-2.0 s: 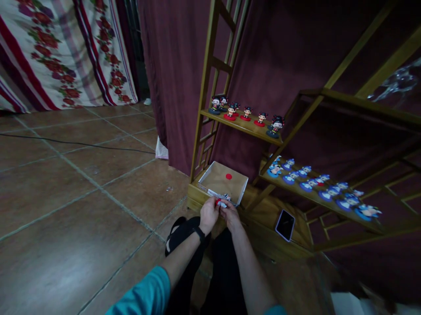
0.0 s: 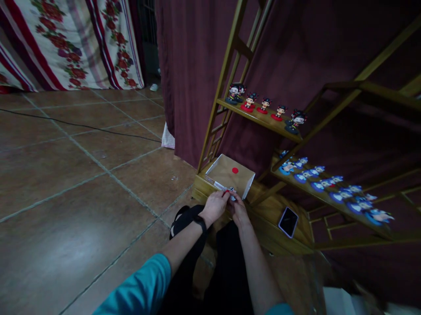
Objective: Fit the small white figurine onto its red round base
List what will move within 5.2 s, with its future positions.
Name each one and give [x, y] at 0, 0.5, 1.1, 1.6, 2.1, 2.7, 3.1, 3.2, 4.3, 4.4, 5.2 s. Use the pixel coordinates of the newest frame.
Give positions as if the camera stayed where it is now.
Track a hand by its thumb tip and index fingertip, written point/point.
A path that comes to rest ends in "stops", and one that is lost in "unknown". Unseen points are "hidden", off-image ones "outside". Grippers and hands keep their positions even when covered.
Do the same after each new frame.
left hand: [227, 201]/[230, 197] [223, 198]/[225, 196] [225, 198]/[225, 196] [228, 198]/[227, 196] [228, 197]/[226, 195] [227, 197]/[225, 197] [226, 197]/[226, 196] [226, 197]/[226, 196] [225, 196]/[224, 192] [224, 195]/[223, 192] [226, 194]/[226, 195]

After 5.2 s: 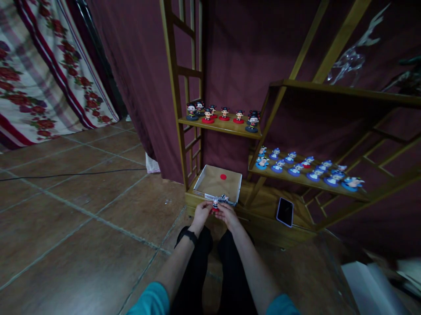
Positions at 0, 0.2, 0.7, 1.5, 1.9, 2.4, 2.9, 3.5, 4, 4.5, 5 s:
left hand: [214, 205]/[215, 205] [214, 205]/[214, 206] [216, 206]/[214, 206] [215, 207]/[214, 206] [215, 211]/[218, 206] [216, 212]/[220, 207] [217, 215]/[221, 208] [217, 215]/[220, 209] [214, 208]/[214, 206] stops

